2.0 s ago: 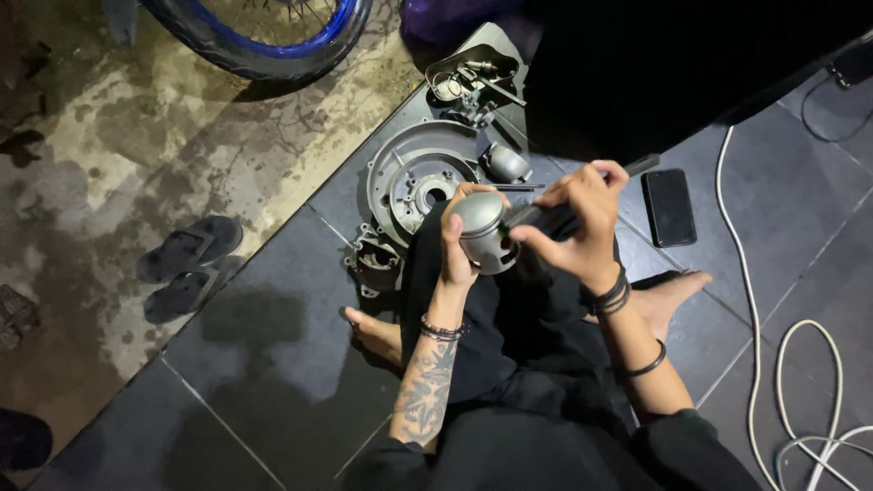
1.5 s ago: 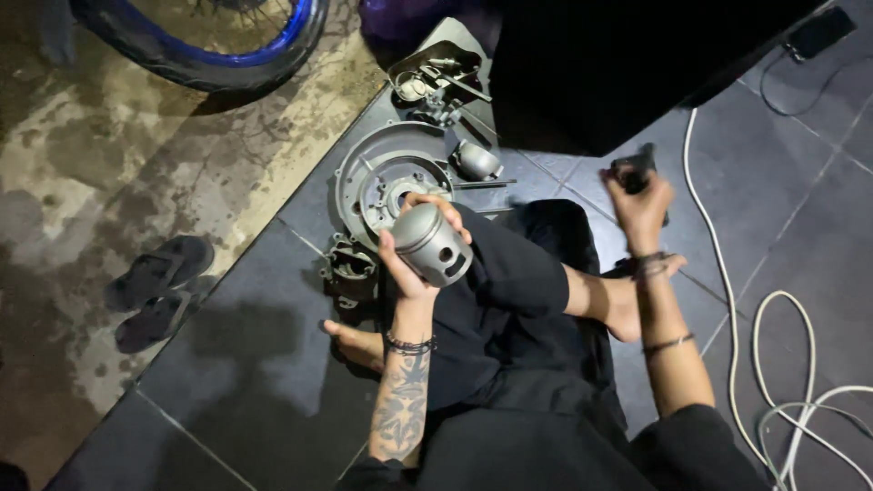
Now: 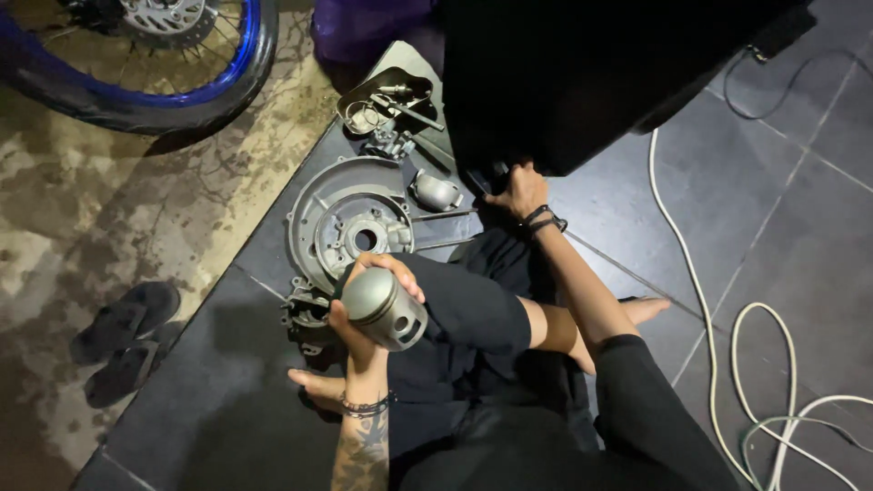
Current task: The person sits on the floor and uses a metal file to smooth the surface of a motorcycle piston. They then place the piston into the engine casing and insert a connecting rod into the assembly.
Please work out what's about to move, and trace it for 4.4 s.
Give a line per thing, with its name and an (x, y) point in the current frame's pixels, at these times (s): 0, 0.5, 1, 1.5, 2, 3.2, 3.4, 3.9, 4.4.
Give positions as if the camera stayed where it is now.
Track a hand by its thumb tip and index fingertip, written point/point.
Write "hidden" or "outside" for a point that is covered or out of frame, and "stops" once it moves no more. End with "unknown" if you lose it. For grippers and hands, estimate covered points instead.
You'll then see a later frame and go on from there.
silver motorcycle piston: (385, 308) (388, 308) (387, 311) (373, 299) (369, 294) (369, 297) (368, 291) (378, 293) (378, 298)
long dark metal file: (507, 169) (528, 161) (527, 161) (550, 243) (419, 299) (433, 292) (428, 310) (451, 288) (446, 273)
left hand: (328, 307)/(387, 270) (337, 308)/(393, 271) (333, 315)/(393, 275) (305, 291)/(369, 252) (328, 305)/(372, 242) (330, 309)/(360, 252) (322, 297)/(360, 243) (361, 310)/(377, 248) (353, 304)/(377, 252)
right hand: (488, 202)/(514, 176) (491, 190)/(516, 180) (486, 190)/(521, 166) (530, 253)/(561, 222) (405, 303)/(412, 286) (385, 311)/(406, 291) (389, 336)/(407, 315) (403, 326)/(442, 283) (379, 325)/(425, 283)

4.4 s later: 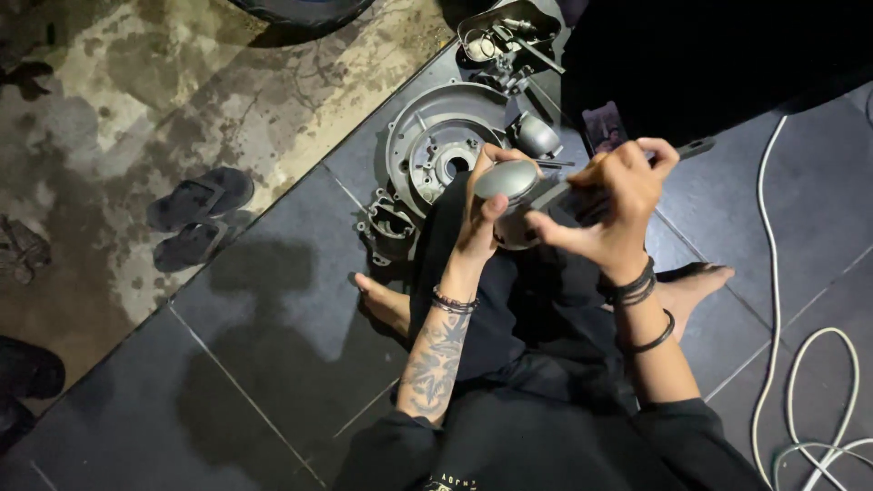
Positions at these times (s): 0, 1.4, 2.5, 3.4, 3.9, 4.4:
silver motorcycle piston: (514, 202) (502, 206) (509, 205) (566, 280) (455, 261) (438, 134)
long dark metal file: (614, 180) (596, 199) (612, 185) (616, 201) (526, 253) (518, 179)
left hand: (499, 196)/(517, 160) (480, 206)/(499, 163) (508, 211)/(508, 166) (631, 227)/(597, 192) (506, 238)/(460, 162) (469, 100)/(441, 59)
right hand: (524, 220)/(580, 190) (501, 262)/(546, 228) (524, 229)/(580, 202) (647, 213)/(634, 184) (546, 268)/(539, 249) (523, 181)/(525, 180)

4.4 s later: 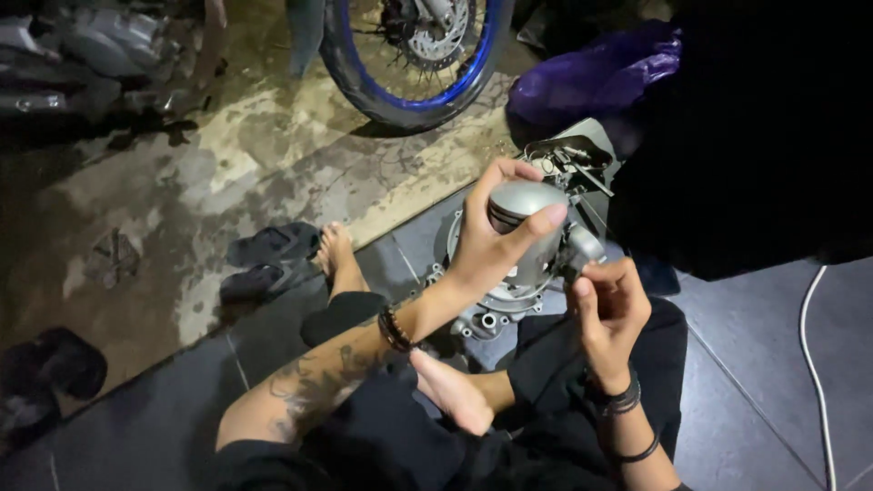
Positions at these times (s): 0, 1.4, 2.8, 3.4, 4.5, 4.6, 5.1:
silver motorcycle piston: (527, 228) (540, 222) (537, 213) (541, 220) (563, 221) (570, 222) (552, 241)
long dark metal file: (576, 274) (569, 276) (552, 287) (570, 276) (615, 249) (642, 234) (602, 238)
left hand: (558, 208)/(536, 177) (571, 204)/(553, 186) (566, 199)/(545, 176) (566, 208)/(558, 185) (580, 266)/(558, 158) (580, 265)/(571, 155) (543, 247)/(574, 203)
right hand: (581, 276)/(581, 276) (576, 287)/(583, 280) (557, 297)/(563, 291) (577, 286)/(582, 281) (619, 257)/(622, 247) (647, 253)/(659, 231) (608, 253)/(613, 232)

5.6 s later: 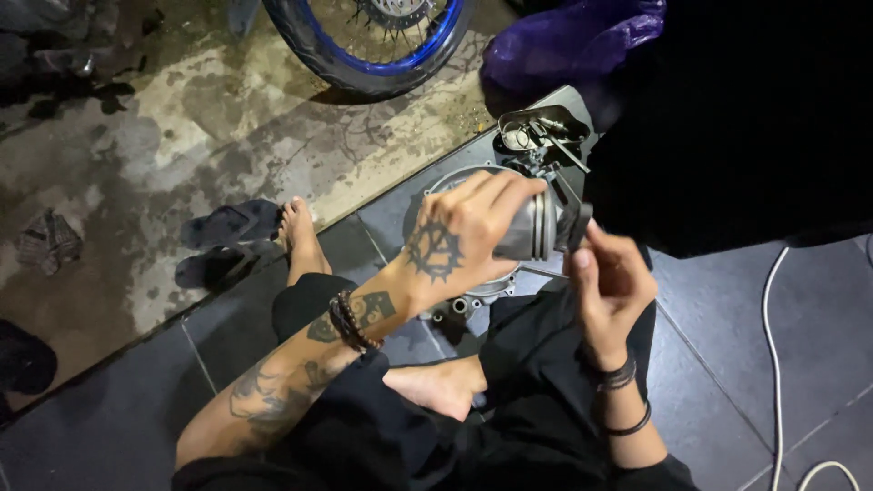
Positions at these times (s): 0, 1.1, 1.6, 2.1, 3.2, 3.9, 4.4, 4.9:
long dark metal file: (577, 229) (586, 236) (564, 260) (582, 228) (557, 259) (562, 259) (572, 233) (580, 208)
left hand: (512, 251)/(541, 189) (522, 243)/(550, 201) (513, 230)/(539, 190) (521, 228)/(546, 203) (511, 219)/(534, 190) (508, 242)/(535, 172) (515, 248)/(539, 174) (527, 248)/(552, 197)
right hand: (585, 249)/(591, 227) (592, 251)/(597, 234) (568, 272)/(574, 257) (588, 242)/(593, 225) (559, 276)/(561, 260) (563, 269)/(568, 254) (579, 247)/(585, 231) (591, 223)/(592, 207)

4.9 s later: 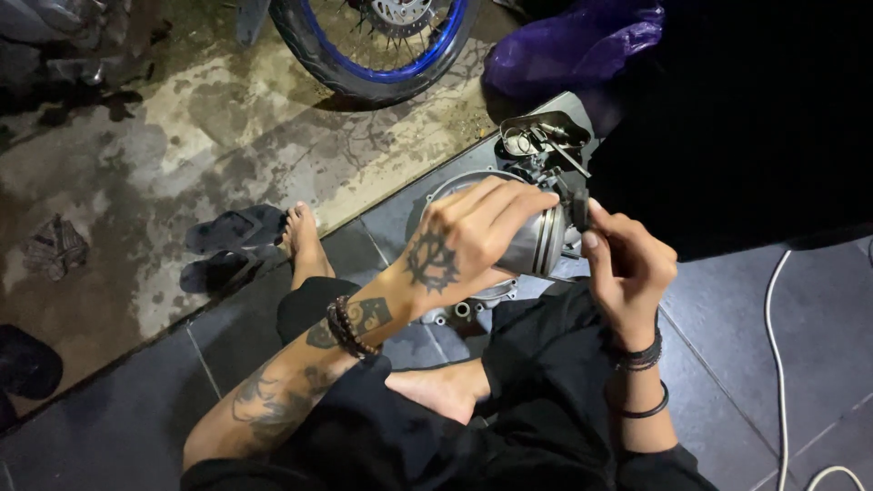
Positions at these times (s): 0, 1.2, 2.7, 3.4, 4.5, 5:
silver motorcycle piston: (529, 239) (542, 267) (545, 242) (539, 244) (539, 236) (541, 243)
long dark metal file: (578, 211) (653, 233) (616, 261) (607, 271) (605, 230) (577, 266)
left hand: (526, 251)/(550, 200) (539, 276)/(561, 246) (555, 284)/(537, 204) (562, 294)/(528, 199) (537, 262)/(550, 207) (546, 291)/(535, 204)
right hand: (589, 226)/(590, 210) (585, 292)/(607, 301) (624, 281)/(630, 246) (601, 304)/(612, 268) (602, 242)/(607, 234) (559, 270)/(581, 265)

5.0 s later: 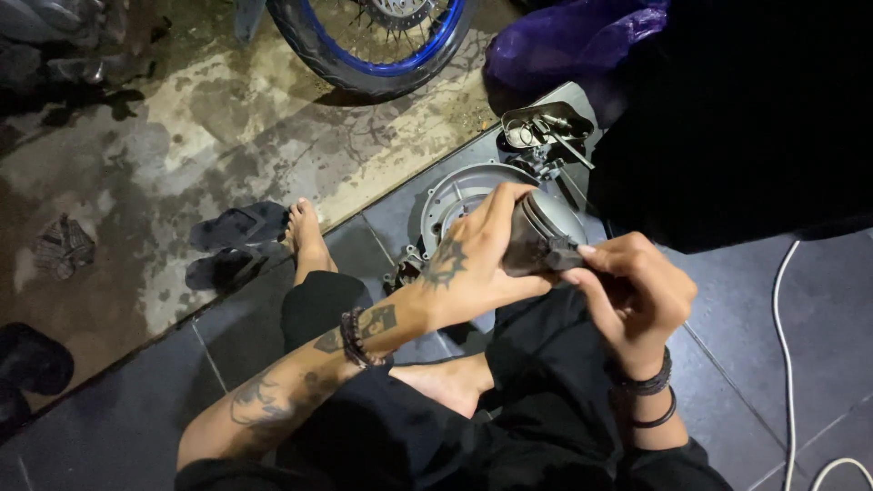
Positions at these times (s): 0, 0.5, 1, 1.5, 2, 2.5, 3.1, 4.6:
silver motorcycle piston: (543, 235) (544, 241) (525, 221) (519, 222) (489, 219) (504, 244) (498, 227) (515, 223)
long dark metal file: (580, 258) (582, 267) (595, 247) (595, 218) (525, 262) (567, 263) (521, 293) (547, 278)
left hand: (548, 283)/(537, 195) (550, 295)/(540, 207) (541, 268)/(518, 182) (528, 218)/(547, 182) (508, 166)/(490, 176) (500, 178)/(505, 195) (501, 158)/(511, 183) (545, 231)/(521, 178)
right hand: (561, 262)/(584, 257) (569, 269)/(591, 265) (584, 250)/(603, 249) (591, 222)/(600, 217) (515, 269)/(528, 259) (559, 270)/(574, 257) (515, 299)/(526, 289) (538, 280)/(554, 276)

